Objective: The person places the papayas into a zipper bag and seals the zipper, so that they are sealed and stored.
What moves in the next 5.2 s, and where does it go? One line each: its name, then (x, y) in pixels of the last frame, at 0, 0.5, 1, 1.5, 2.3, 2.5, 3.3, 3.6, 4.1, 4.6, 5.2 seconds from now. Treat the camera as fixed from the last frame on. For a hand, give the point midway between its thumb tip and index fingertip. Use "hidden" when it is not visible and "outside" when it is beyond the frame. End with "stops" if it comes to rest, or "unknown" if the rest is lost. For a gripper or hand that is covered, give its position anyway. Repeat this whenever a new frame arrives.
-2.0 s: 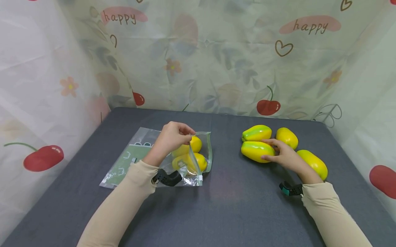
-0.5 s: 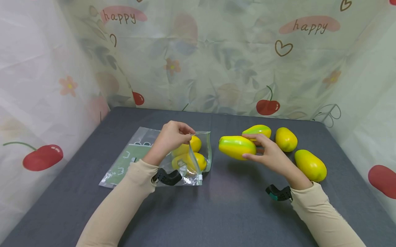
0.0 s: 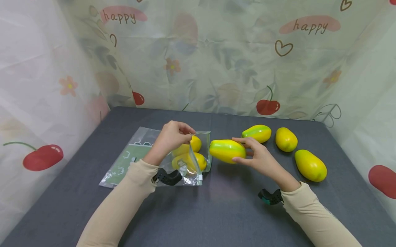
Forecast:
yellow papaya with green stripe: (228, 151) (221, 155) (215, 156) (207, 160) (198, 161) (196, 162) (189, 166) stops
yellow papaya: (189, 163) (189, 163) (182, 164) (176, 164) (169, 165) (167, 166) (163, 169) stops
right hand: (231, 148) (225, 152) (218, 154) (211, 156) (204, 157) (204, 158) (203, 163) (204, 163) (209, 155) (231, 137) (252, 127)

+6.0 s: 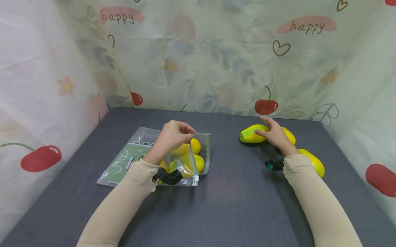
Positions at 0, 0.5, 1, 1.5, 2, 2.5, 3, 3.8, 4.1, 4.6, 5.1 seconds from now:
yellow papaya with green stripe: (187, 165) (187, 165) (187, 165) (187, 165) (187, 165) (187, 165) (187, 165) (187, 165) (183, 166) (177, 165) (174, 163)
yellow papaya with green tip: (254, 134) (254, 134) (252, 134) (248, 137) (245, 138) (240, 136) (232, 142) (220, 156) (217, 157) (211, 157) (204, 154)
right hand: (255, 123) (253, 126) (252, 130) (249, 133) (246, 134) (242, 133) (236, 140) (223, 153) (220, 154) (215, 155) (211, 154)

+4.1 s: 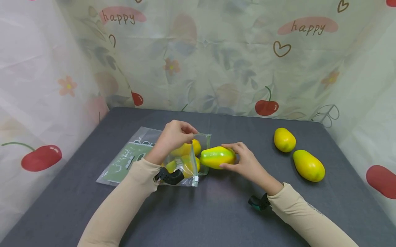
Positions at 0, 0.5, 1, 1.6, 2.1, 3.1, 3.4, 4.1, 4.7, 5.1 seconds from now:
yellow papaya with green stripe: (183, 166) (178, 165) (175, 163) (171, 161) stops
yellow papaya with green tip: (218, 157) (211, 157) (204, 155) (197, 153) (193, 154) (192, 159) stops
right hand: (220, 155) (215, 155) (211, 154) (209, 153) (204, 157) (203, 160) (210, 155) (244, 133) (286, 121) (304, 126)

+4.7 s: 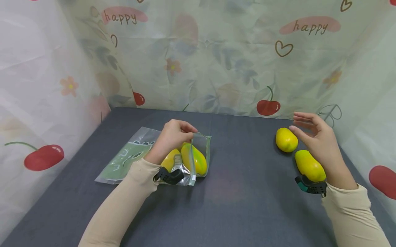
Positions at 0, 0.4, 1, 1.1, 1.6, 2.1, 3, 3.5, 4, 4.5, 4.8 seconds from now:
large yellow papaya: (310, 165) (310, 165) (310, 165) (310, 165) (310, 165) (309, 167) (306, 155) (295, 144) (274, 142) (254, 147) (244, 152)
right hand: (288, 121) (307, 126) (309, 142) (308, 145) (306, 152) (304, 156) (302, 145) (292, 136) (271, 135) (250, 141) (240, 146)

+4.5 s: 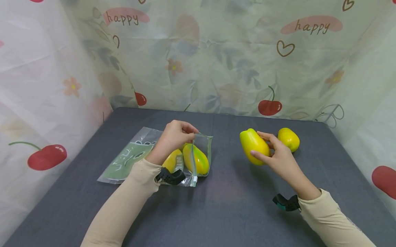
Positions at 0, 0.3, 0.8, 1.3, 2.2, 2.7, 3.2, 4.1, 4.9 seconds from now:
yellow papaya with green stripe: (173, 161) (173, 161) (173, 161) (173, 161) (170, 161) (168, 161) (166, 160) (157, 152) (154, 151)
yellow papaya with green tip: (196, 159) (196, 159) (196, 159) (196, 159) (188, 160) (184, 160) (183, 160) (177, 159) (173, 159)
large yellow papaya: (255, 147) (245, 152) (232, 160) (225, 164) (213, 163) (209, 160) (205, 157) (198, 156) (196, 157)
right hand: (252, 141) (242, 146) (229, 154) (221, 159) (210, 158) (207, 157) (207, 157) (203, 155) (203, 157)

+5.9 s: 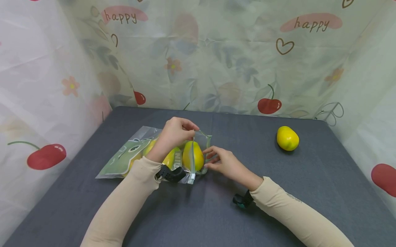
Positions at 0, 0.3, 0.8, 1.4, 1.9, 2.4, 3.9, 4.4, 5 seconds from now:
plump yellow papaya: (288, 138) (288, 138) (288, 138) (288, 138) (288, 138) (286, 138) (279, 131) (267, 126) (252, 128)
right hand: (204, 158) (216, 152) (248, 131) (277, 118) (287, 122) (285, 127) (277, 125) (265, 121) (249, 124)

